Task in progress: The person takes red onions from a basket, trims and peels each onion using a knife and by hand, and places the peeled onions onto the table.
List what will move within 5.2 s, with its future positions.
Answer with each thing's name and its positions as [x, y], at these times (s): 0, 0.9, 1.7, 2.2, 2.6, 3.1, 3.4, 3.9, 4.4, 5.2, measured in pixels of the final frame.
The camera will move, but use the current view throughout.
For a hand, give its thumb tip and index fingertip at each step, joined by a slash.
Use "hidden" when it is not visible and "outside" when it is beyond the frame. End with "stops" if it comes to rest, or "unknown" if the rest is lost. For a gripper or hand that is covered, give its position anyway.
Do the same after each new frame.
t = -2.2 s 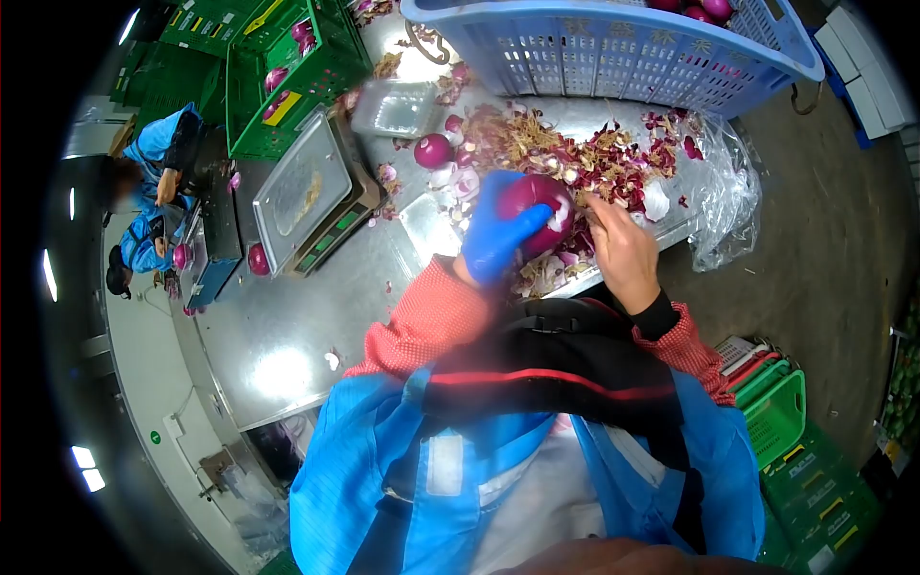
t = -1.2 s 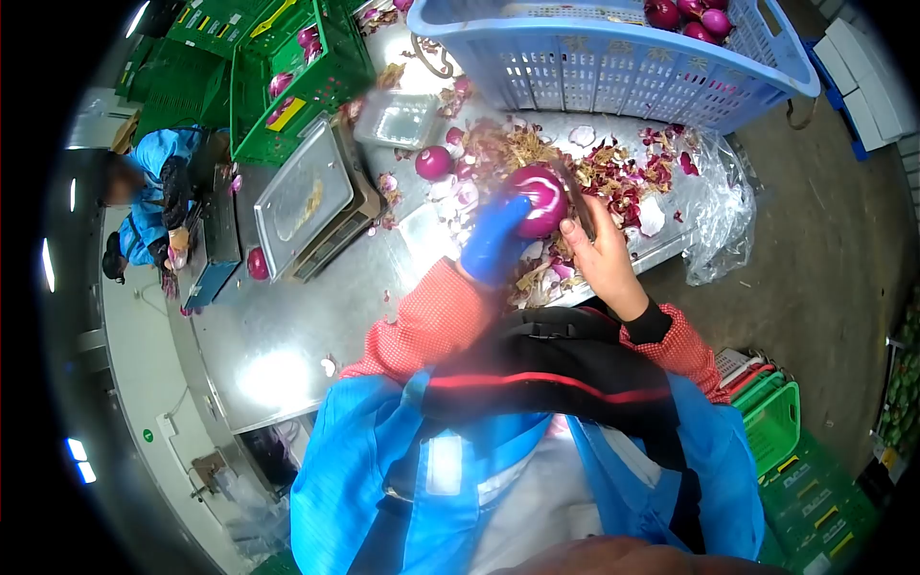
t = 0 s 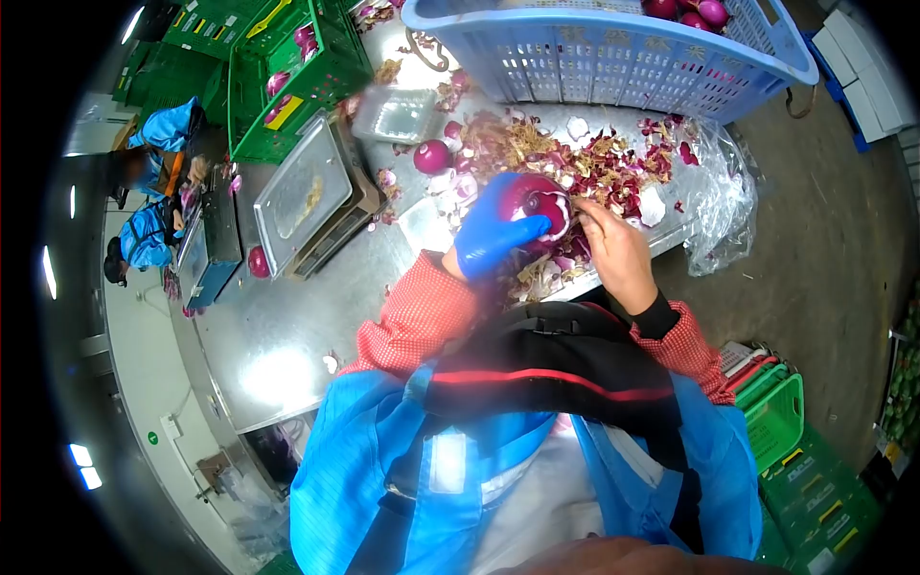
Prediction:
red onion: [535, 211] [540, 235] [521, 187] [535, 207] [557, 190] [524, 188] [531, 191] [523, 197] [526, 203] [536, 227]
curved metal knife: [565, 197] [544, 233] [567, 212] [610, 171] [605, 171] [569, 210] [577, 205] [567, 193] [573, 178] [572, 187]
left hand: [543, 224]/[535, 179] [551, 253]/[549, 208] [515, 183]/[502, 154] [538, 217]/[514, 169] [527, 190]/[526, 160] [520, 188]/[526, 157] [539, 208]/[526, 158] [534, 199]/[519, 168] [524, 207]/[521, 171] [529, 222]/[540, 196]
right hand: [586, 224]/[584, 203] [566, 225]/[564, 208] [592, 235]/[595, 195] [602, 198]/[596, 198] [582, 199]/[583, 180] [598, 232]/[599, 196] [603, 225]/[603, 189] [578, 208]/[580, 206] [557, 219]/[563, 174] [571, 240]/[564, 199]

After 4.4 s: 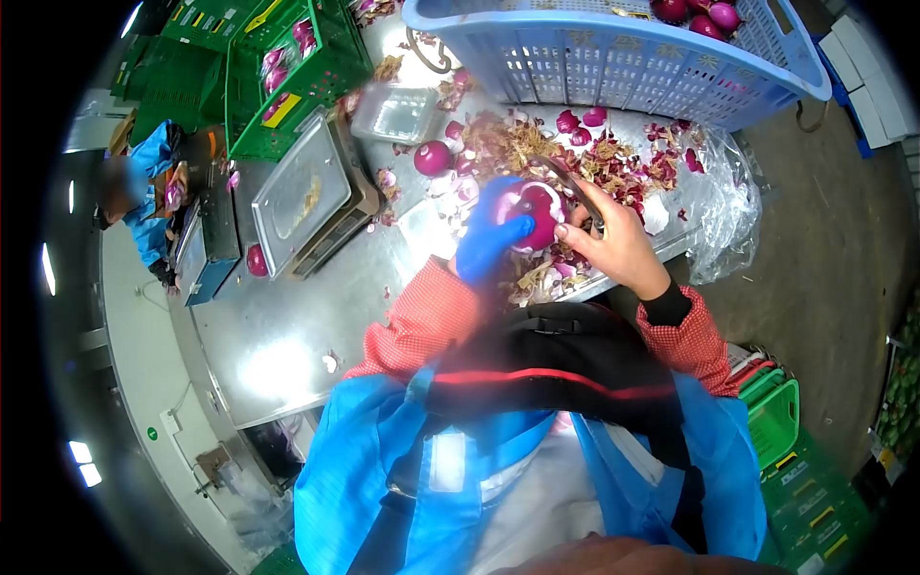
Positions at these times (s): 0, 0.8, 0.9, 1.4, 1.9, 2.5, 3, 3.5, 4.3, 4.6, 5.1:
red onion: [529, 216] [539, 239] [544, 238] [544, 235] [528, 208] [540, 216] [538, 208] [552, 222] [563, 263] [548, 230] [541, 233]
curved metal knife: [578, 191] [577, 198] [574, 209] [570, 212] [571, 222] [595, 189] [550, 223] [611, 174] [575, 177] [566, 189] [566, 203]
left hand: [527, 221]/[525, 181] [532, 237]/[544, 206] [525, 228]/[549, 198] [530, 206]/[559, 206] [495, 179]/[532, 180] [522, 199]/[532, 177] [509, 181]/[545, 181] [537, 208]/[554, 187] [570, 281]/[571, 228] [552, 232]/[544, 191] [549, 239]/[544, 195]
right hand: [561, 233]/[568, 185] [574, 252]/[567, 209] [572, 243]/[567, 208] [576, 224]/[576, 193] [599, 243]/[599, 211] [579, 212]/[585, 183] [562, 236]/[572, 189] [595, 195]/[605, 176] [581, 194]/[597, 177] [562, 221]/[566, 191] [556, 227]/[560, 189]

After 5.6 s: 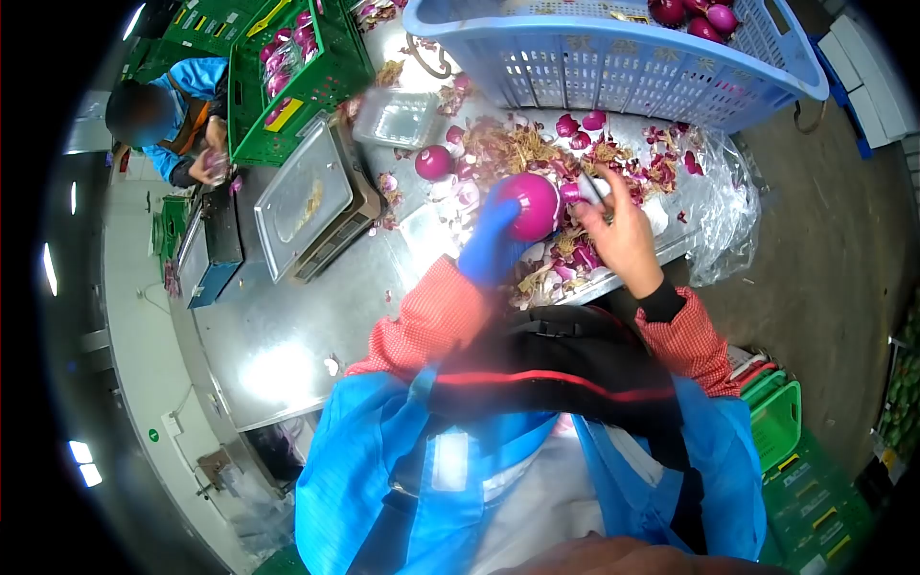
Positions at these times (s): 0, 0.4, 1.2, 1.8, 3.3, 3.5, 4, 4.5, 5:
red onion: [526, 207] [537, 214] [538, 209] [548, 218] [535, 230] [532, 242] [507, 251] [486, 260] [420, 245]
curved metal knife: [592, 185] [548, 226] [552, 228] [598, 170] [599, 193] [574, 183] [553, 181] [529, 186] [546, 190]
left hand: [513, 200]/[525, 179] [509, 199]/[540, 191] [503, 190]/[543, 182] [516, 187]/[544, 174] [513, 227]/[534, 195] [502, 212]/[545, 197] [479, 223]/[514, 219] [461, 233]/[496, 223] [435, 251]/[410, 222]
right hand: [573, 209]/[598, 170] [562, 229]/[571, 198] [567, 238]/[576, 188] [580, 201]/[582, 188] [584, 212]/[593, 182] [563, 216]/[555, 210] [539, 231]/[540, 231] [515, 235]/[519, 231] [525, 236]/[523, 231]

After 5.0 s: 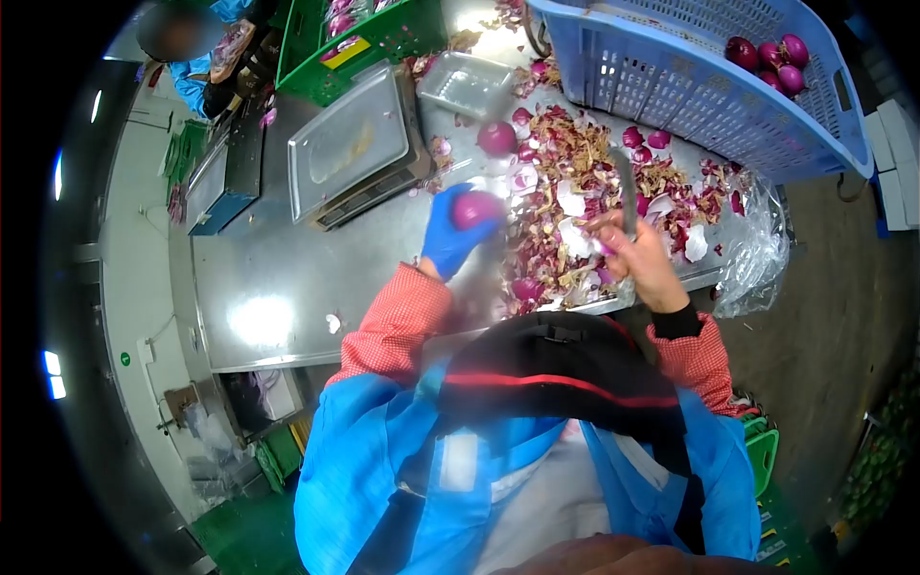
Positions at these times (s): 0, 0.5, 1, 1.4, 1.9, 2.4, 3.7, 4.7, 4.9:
red onion: [477, 214] [455, 232] stops
red onion: [792, 52] [792, 52] [792, 52] [795, 52] [803, 45] [733, 146] [587, 212] [591, 215] [572, 218]
curved metal knife: [628, 191] [636, 220] hidden hidden hidden [772, 175] [636, 200] [622, 178] [620, 174]
left hand: [492, 224]/[470, 189] [486, 146]/[475, 109] [771, 40]/[769, 16] [804, 72]/[792, 34] [821, 56]/[801, 33] [749, 148]/[733, 113] [591, 214]/[590, 181] [613, 249]/[588, 179] [596, 253]/[564, 182]
right hand: [601, 230]/[593, 225] [626, 229]/[616, 229] [694, 211]/[689, 206] [689, 227]/[681, 208] [749, 205]/[741, 203] [776, 188]/[777, 171] [643, 225]/[643, 197] [596, 226]/[608, 175] [612, 197]/[613, 194]

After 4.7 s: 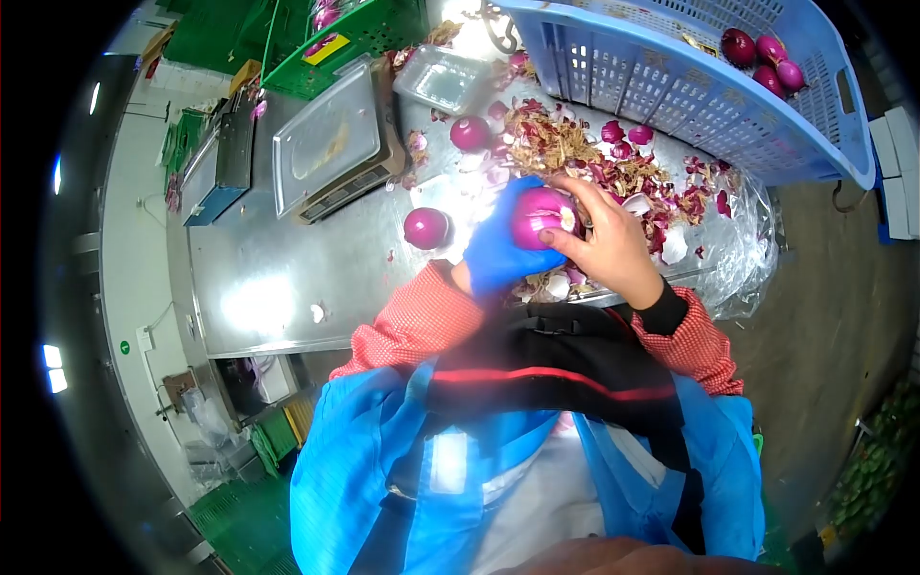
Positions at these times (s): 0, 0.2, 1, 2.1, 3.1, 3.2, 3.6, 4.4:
red onion: [545, 220] [524, 221] [520, 220] [535, 232] [515, 211] [513, 211] [513, 217] [545, 226]
curved metal knife: [585, 179] [584, 175] [566, 176] [585, 186] [574, 237] [574, 248] [590, 236] [611, 199]
left hand: [564, 257]/[545, 182] [549, 259]/[521, 185] [515, 220]/[520, 178] [498, 201]/[541, 209] [497, 193]/[519, 184] [501, 192]/[521, 181] [517, 207]/[523, 179] [557, 227]/[539, 188]
right hand: [545, 234]/[562, 179] [574, 199]/[578, 195] [572, 199]/[546, 206] [571, 217]/[558, 210] [589, 258]/[591, 232] [590, 263]/[592, 232] [601, 259]/[601, 224] [578, 230]/[586, 221]

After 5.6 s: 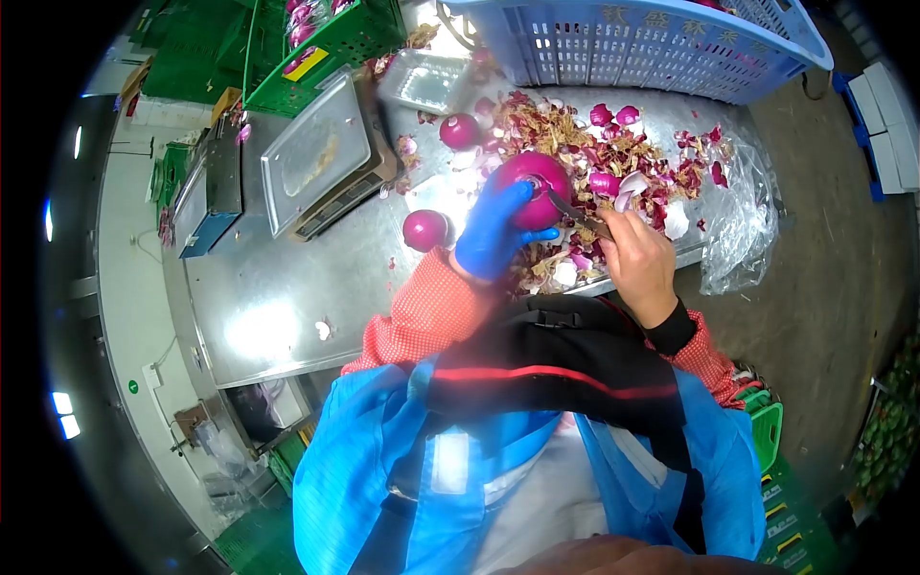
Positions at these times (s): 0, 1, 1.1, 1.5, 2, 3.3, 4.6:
red onion: [532, 191] [541, 201] [532, 191] [526, 187] [529, 192] [533, 184] [521, 174]
curved metal knife: [578, 216] [615, 169] [600, 191] [570, 208] [578, 189] [580, 210] [578, 199]
left hand: [525, 181]/[531, 165] [546, 199]/[541, 173] [533, 183]/[545, 164] [521, 176]/[538, 164] [532, 187]/[526, 167] [523, 170]/[543, 158] [514, 165]/[513, 140]
right hand: [604, 240]/[605, 213] [608, 194]/[592, 196] [598, 207]/[599, 186] [608, 224]/[599, 183] [590, 210]/[587, 182] [608, 235]/[609, 192] [593, 221]/[589, 181]

